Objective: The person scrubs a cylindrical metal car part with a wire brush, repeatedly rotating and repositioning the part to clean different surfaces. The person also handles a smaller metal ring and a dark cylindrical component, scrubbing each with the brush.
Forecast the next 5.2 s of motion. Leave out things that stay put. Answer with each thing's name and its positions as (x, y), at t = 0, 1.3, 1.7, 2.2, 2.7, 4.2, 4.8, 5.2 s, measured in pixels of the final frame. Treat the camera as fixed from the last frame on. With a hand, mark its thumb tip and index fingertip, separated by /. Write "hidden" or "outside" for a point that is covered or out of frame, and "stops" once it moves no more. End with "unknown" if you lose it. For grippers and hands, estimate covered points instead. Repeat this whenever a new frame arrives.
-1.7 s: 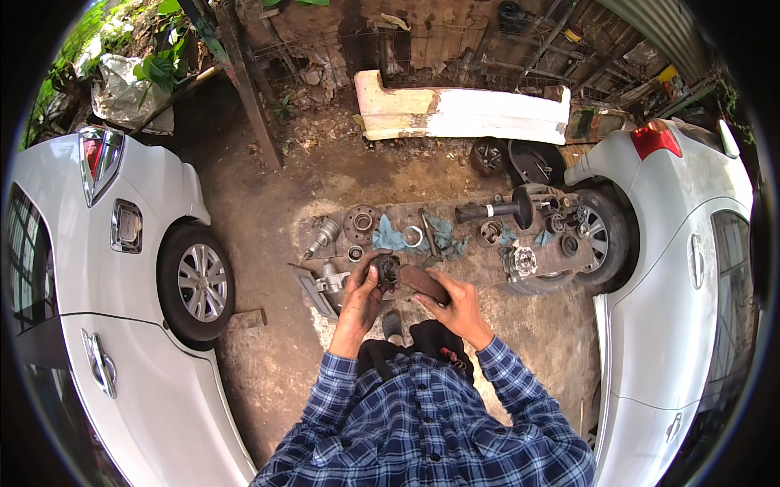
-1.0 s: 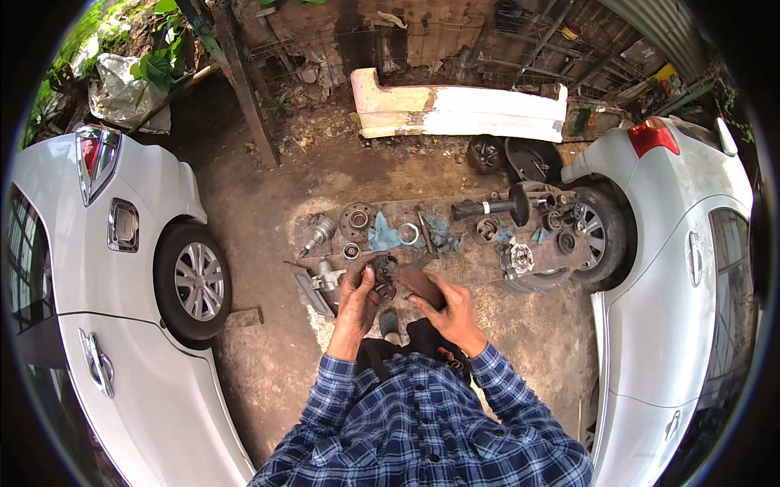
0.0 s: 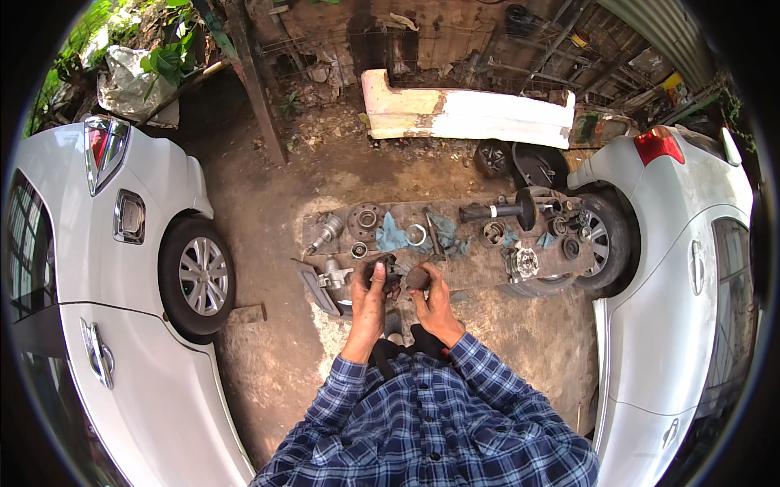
wooden wire brush: (416, 278) (441, 279) (447, 280) (436, 279) (423, 264) (443, 275) (448, 270) (456, 270)
left hand: (378, 265)/(383, 260) (370, 269)/(390, 266) (377, 269)/(397, 269) (387, 268)/(396, 265) (381, 265)/(391, 262) (404, 289)/(395, 264) stops
right hand: (412, 286)/(423, 261) (430, 291)/(441, 266) (434, 293)/(445, 267) (426, 294)/(435, 266) (423, 280)/(428, 253) (440, 273)/(440, 248) (443, 283)/(444, 257) (454, 280)/(455, 257)

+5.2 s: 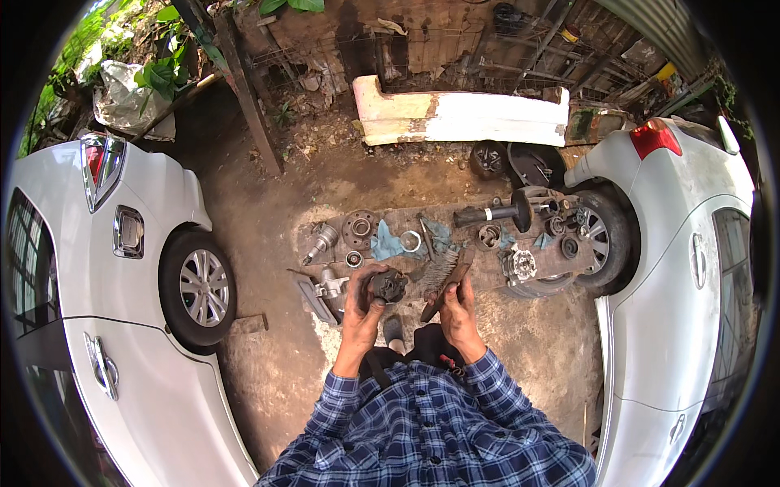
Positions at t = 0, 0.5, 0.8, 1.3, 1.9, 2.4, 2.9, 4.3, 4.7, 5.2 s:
dark cylindrical metal car part: (388, 287) (393, 289) (386, 285) (381, 281) (409, 271) (447, 243) (462, 242) (434, 213) (425, 213) (436, 193)
wooden wire brush: (447, 278) (428, 286) (444, 277) (423, 279) (440, 256) (475, 231) (495, 226) (469, 206) (460, 210) (474, 200)
left hand: (388, 302)/(380, 269) (401, 307)/(383, 280) (384, 300)/(368, 274) (368, 290)/(367, 268) (412, 277)/(401, 257) (454, 244)/(433, 229) (459, 229)/(449, 231) (435, 195)/(398, 208) (426, 198)/(394, 210) (437, 193)/(424, 176)
right hand: (445, 288)/(446, 264) (435, 294)/(438, 269) (437, 289)/(441, 262) (415, 293)/(424, 266) (430, 270)/(442, 244) (468, 246)/(472, 222) (488, 238)/(488, 213) (463, 216)/(467, 194) (452, 223)/(459, 200) (465, 208)/(471, 190)

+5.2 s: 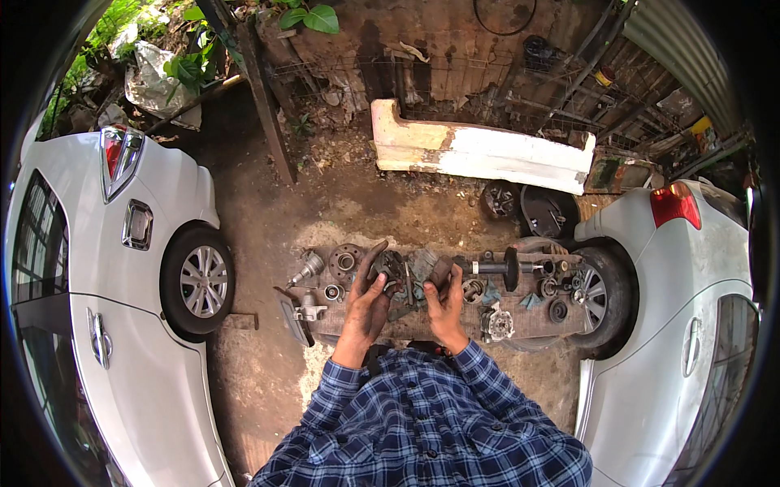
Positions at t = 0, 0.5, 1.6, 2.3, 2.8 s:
wooden wire brush: (436, 273) (419, 278) (438, 282) (431, 279) (416, 284)
left hand: (383, 273)/(383, 247) (400, 287)/(384, 253) (408, 293)/(375, 256) (409, 296)/(386, 257) (399, 291)/(382, 266)
right hand: (423, 281)/(438, 260) (415, 291)/(427, 267) (430, 294)/(441, 274) (422, 294)/(436, 267) (411, 295)/(422, 269)

